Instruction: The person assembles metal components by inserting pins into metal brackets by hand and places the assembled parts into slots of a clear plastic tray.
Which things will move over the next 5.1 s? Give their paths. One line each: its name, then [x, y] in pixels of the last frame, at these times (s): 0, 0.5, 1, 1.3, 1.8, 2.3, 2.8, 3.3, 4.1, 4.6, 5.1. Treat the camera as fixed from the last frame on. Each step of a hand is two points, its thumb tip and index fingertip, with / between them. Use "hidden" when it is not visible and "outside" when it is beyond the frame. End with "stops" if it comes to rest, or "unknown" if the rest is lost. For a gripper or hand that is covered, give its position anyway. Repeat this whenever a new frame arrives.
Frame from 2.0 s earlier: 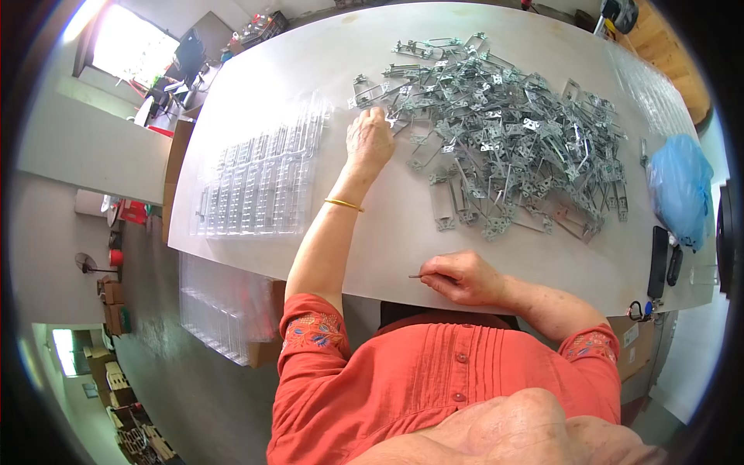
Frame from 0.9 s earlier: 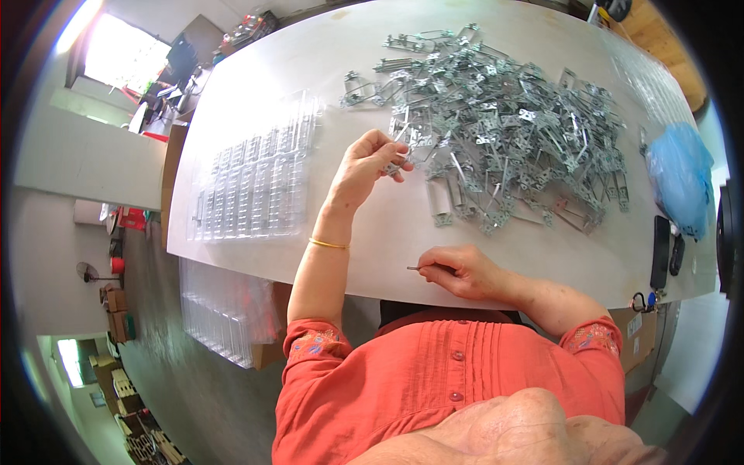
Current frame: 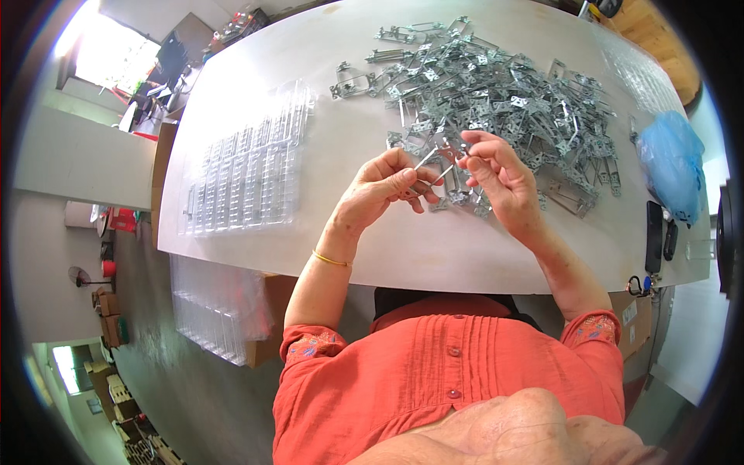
thin metal pin tool: [460, 152] [452, 121] [436, 127] [439, 128] [438, 131] [439, 126] [437, 126] [441, 129] [435, 138] [437, 139] [440, 125]
metal frame bracket: [434, 166] [426, 143] [419, 139] [421, 141] [424, 140] [409, 137] [417, 138] [429, 146] [423, 144] [426, 145] [412, 143]
left hand: [413, 167]/[411, 177] [414, 128]/[428, 147] [408, 134]/[423, 148] [417, 141]/[427, 152] [433, 161]/[432, 157] [394, 132]/[413, 145] [407, 142]/[419, 152] [425, 159]/[429, 163] [413, 145]/[420, 156] [415, 147]/[422, 161] [409, 156]/[409, 118]
right hand: [474, 161]/[469, 158] [459, 127]/[461, 122] [445, 134]/[451, 126] [447, 137]/[453, 128] [445, 136]/[442, 134] [450, 131]/[447, 128] [449, 134]/[444, 127] [449, 130]/[443, 142] [446, 145]/[447, 146] [452, 143]/[452, 137] [448, 130]/[444, 135]

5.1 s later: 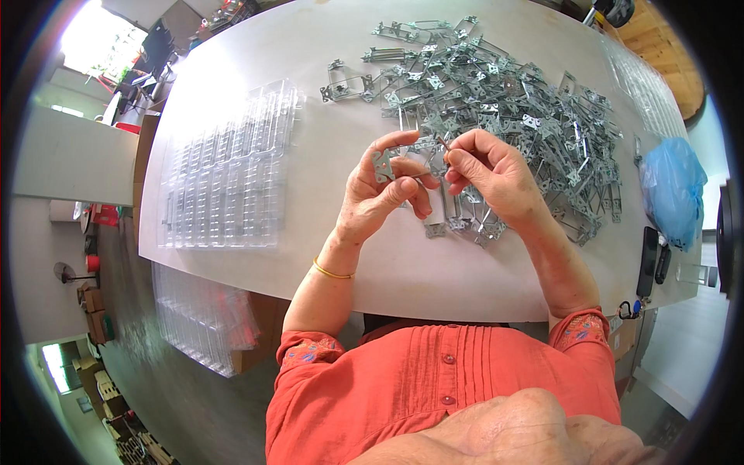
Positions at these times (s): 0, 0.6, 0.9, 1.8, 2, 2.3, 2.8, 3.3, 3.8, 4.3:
thin metal pin tool: [444, 144] [429, 173] [429, 171] [428, 178] [428, 178] [430, 175] [431, 162] [430, 166] [413, 171] hidden
metal frame bracket: [412, 164] [416, 188] [412, 187] [416, 181] [419, 182] [418, 191] [403, 182] [405, 181] [400, 183] [402, 195]
left hand: [409, 183]/[409, 133] [411, 183]/[432, 158] [414, 181]/[427, 161] [426, 190]/[425, 170] [432, 194]/[427, 174] [434, 211]/[433, 189] [395, 167]/[422, 168] [403, 177]/[421, 169] [401, 200]/[404, 179] [410, 212]/[405, 189]
right hand: [453, 151]/[448, 155] [443, 180]/[443, 175] [446, 181]/[447, 176] [443, 186]/[438, 162] [439, 187]/[432, 168] [442, 183]/[437, 180] [445, 171]/[443, 167] [442, 172]/[444, 170] [425, 164]/[413, 167] [423, 180]/[419, 184]

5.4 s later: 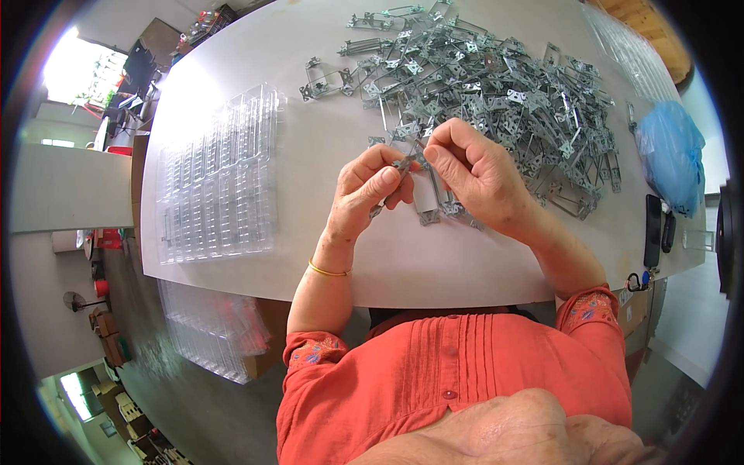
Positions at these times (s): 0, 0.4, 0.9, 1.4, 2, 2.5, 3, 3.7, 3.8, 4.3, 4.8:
thin metal pin tool: [421, 144] [417, 162] [411, 167] [434, 124] [410, 156] [414, 161] [411, 168] [414, 150] [415, 150] [422, 161] [424, 144]
metal frame bracket: [395, 176] [403, 171] [397, 187] [398, 145] [399, 176] [395, 176] [403, 177] [385, 168] [386, 168] [411, 178] [387, 169]
left hand: [397, 170]/[416, 169] [401, 171]/[414, 167] [403, 165]/[416, 162] [382, 170]/[389, 119] [394, 170]/[408, 145] [400, 172]/[411, 153] [426, 191]/[421, 168] [375, 156]/[409, 155] [378, 157]/[410, 156] [415, 186]/[426, 176] [381, 153]/[412, 159]
right hand: [433, 153]/[437, 157] [426, 172]/[425, 169] [426, 171]/[425, 167] [441, 127]/[436, 132] [424, 162]/[422, 162] [432, 167]/[431, 163] [430, 168]/[426, 162] [428, 159]/[428, 161] [430, 157]/[429, 160] [428, 154]/[425, 165] [436, 152]/[434, 155]

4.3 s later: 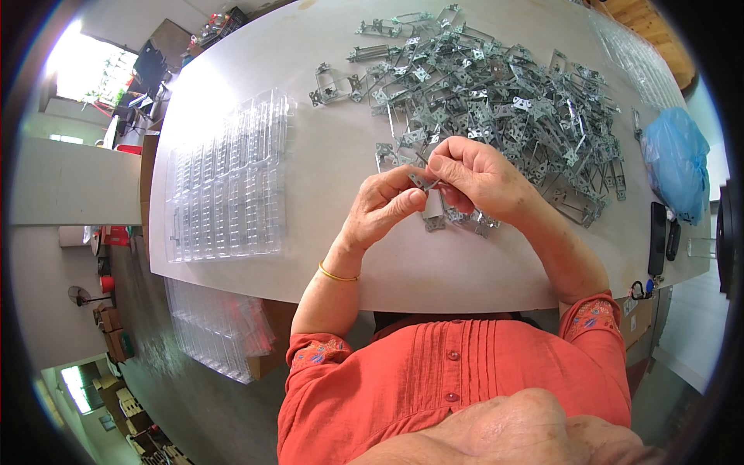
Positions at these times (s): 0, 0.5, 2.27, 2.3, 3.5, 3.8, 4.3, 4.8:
thin metal pin tool: [428, 167] [430, 151] hidden hidden [403, 271] [402, 274] [401, 277] [391, 276]
metal frame bracket: [417, 185] [393, 175] [410, 168] [406, 170] [171, 176] [174, 176] stops
left hand: [420, 192]/[432, 183] [388, 160]/[418, 166] [415, 179]/[409, 173] [411, 182]/[406, 177] [168, 190]/[172, 179] [171, 187]/[176, 182] [176, 187]/[176, 173] [287, 75]/[286, 63]
right hand: [434, 161]/[431, 172] [442, 160]/[440, 162] [432, 179]/[429, 170] [428, 185]/[425, 177] [411, 276]/[408, 271] [409, 277]/[406, 272] [407, 280]/[406, 274] [400, 281]/[398, 274]

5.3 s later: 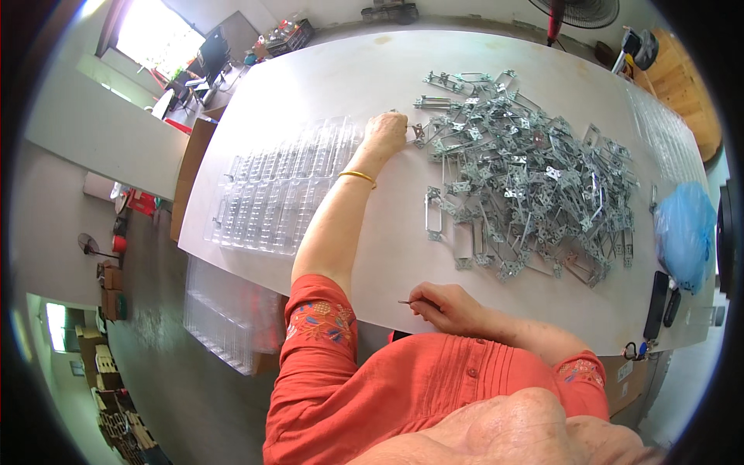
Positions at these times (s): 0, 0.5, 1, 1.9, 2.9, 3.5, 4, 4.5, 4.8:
thin metal pin tool: [406, 302] [419, 285] [496, 209] hidden [489, 220] [491, 221] [495, 222] [503, 215] [500, 216]
metal frame bracket: [409, 134] [439, 187] [467, 218] [480, 226] [473, 218] [473, 217] [480, 235] [484, 250] [481, 227]
left hand: [398, 132]/[400, 130] [441, 162]/[444, 178] [465, 200]/[473, 215] [478, 235]/[474, 234] [464, 213]/[468, 227] [470, 225]/[467, 235] [477, 246]/[469, 248] [476, 263]/[471, 263] [471, 223]/[469, 237]
right hand: [417, 307]/[415, 302] [427, 293]/[427, 291] [502, 221]/[502, 222] [493, 230]/[495, 218] [493, 229]/[493, 229] [495, 228]/[494, 221] [502, 223]/[489, 227] [505, 223]/[501, 226] [509, 221]/[504, 225]

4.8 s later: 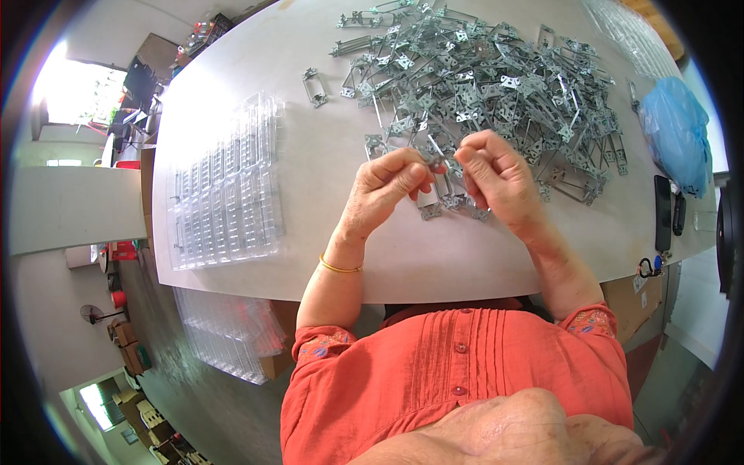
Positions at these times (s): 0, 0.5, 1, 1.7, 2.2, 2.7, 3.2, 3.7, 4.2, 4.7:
thin metal pin tool: [456, 146] [446, 163] hidden hidden [462, 142] [454, 149] [459, 143] [455, 145] [456, 146] [479, 128]
metal frame bracket: [436, 166] [436, 169] [411, 164] [423, 164] [422, 161] [429, 160] [431, 155] [426, 152] [436, 166] [451, 184]
left hand: [423, 165]/[427, 180] [435, 176]/[433, 183] [382, 170]/[406, 173] [364, 138]/[408, 134] [403, 153]/[423, 168] [420, 164]/[428, 166] [422, 166]/[429, 169] [416, 159]/[427, 160] [429, 174]/[431, 179] [444, 198]/[446, 198]
right hand: [469, 150]/[464, 156] [450, 165]/[448, 176] [435, 188]/[425, 187] [470, 165]/[472, 160] [469, 158]/[473, 152] [462, 161]/[466, 155] [469, 150]/[460, 142] [465, 154]/[456, 146] [466, 155]/[456, 144] [487, 138]/[480, 133]

